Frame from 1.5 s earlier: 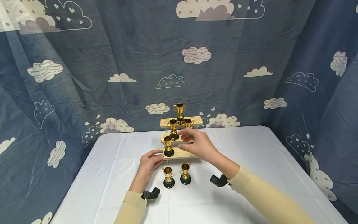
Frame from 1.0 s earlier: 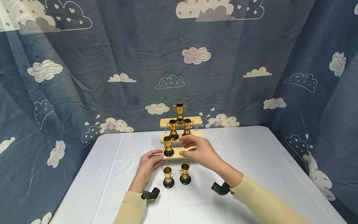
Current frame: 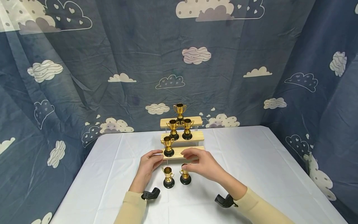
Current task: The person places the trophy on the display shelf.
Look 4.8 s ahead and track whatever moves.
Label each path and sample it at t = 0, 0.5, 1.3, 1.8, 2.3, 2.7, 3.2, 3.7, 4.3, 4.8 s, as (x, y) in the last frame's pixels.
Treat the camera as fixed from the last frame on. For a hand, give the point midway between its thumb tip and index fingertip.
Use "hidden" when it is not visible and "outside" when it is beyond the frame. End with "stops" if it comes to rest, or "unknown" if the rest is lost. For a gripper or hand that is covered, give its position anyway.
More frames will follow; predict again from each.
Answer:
right hand: (186, 159) (188, 164) (188, 168) (188, 169) (188, 170) (188, 170) (187, 169) (187, 167) (187, 166) (187, 164)

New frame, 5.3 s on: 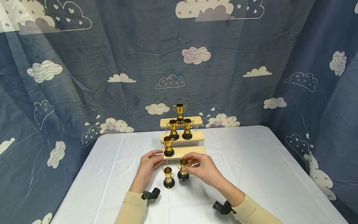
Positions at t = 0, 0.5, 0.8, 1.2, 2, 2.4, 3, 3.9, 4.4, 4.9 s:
small gold trophy with black base: (183, 170) (183, 168) (183, 167) (182, 165) (181, 157) (181, 153) (182, 150) (182, 146) stops
right hand: (187, 163) (187, 161) (187, 161) (186, 159) (185, 151) (186, 147) (186, 143) (186, 138) stops

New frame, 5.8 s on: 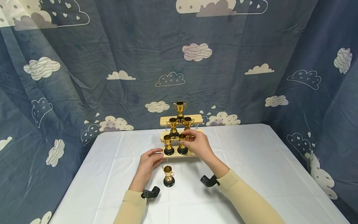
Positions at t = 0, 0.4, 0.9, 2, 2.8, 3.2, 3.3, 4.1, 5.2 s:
right hand: (186, 137) (186, 137) (185, 138) (189, 136) (191, 134) (191, 137) (190, 138) (186, 147) (180, 159)

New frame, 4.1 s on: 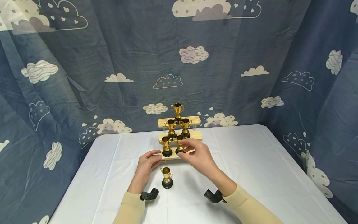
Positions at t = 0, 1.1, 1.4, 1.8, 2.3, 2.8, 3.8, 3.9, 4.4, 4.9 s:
right hand: (184, 148) (178, 160) (175, 163) (173, 167) (170, 172) (170, 172) (171, 170) (171, 170) (172, 168) (175, 165)

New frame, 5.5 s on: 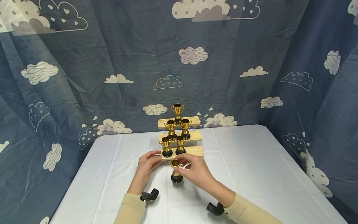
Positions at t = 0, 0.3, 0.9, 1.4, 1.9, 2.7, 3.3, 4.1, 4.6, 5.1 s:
small gold trophy with black base: (176, 172) (178, 170) (181, 166) (184, 163) (186, 160) (191, 155) (194, 152) (195, 148) stops
right hand: (179, 163) (182, 162) (185, 158) (187, 155) (190, 152) (195, 147) (198, 143) (199, 140) stops

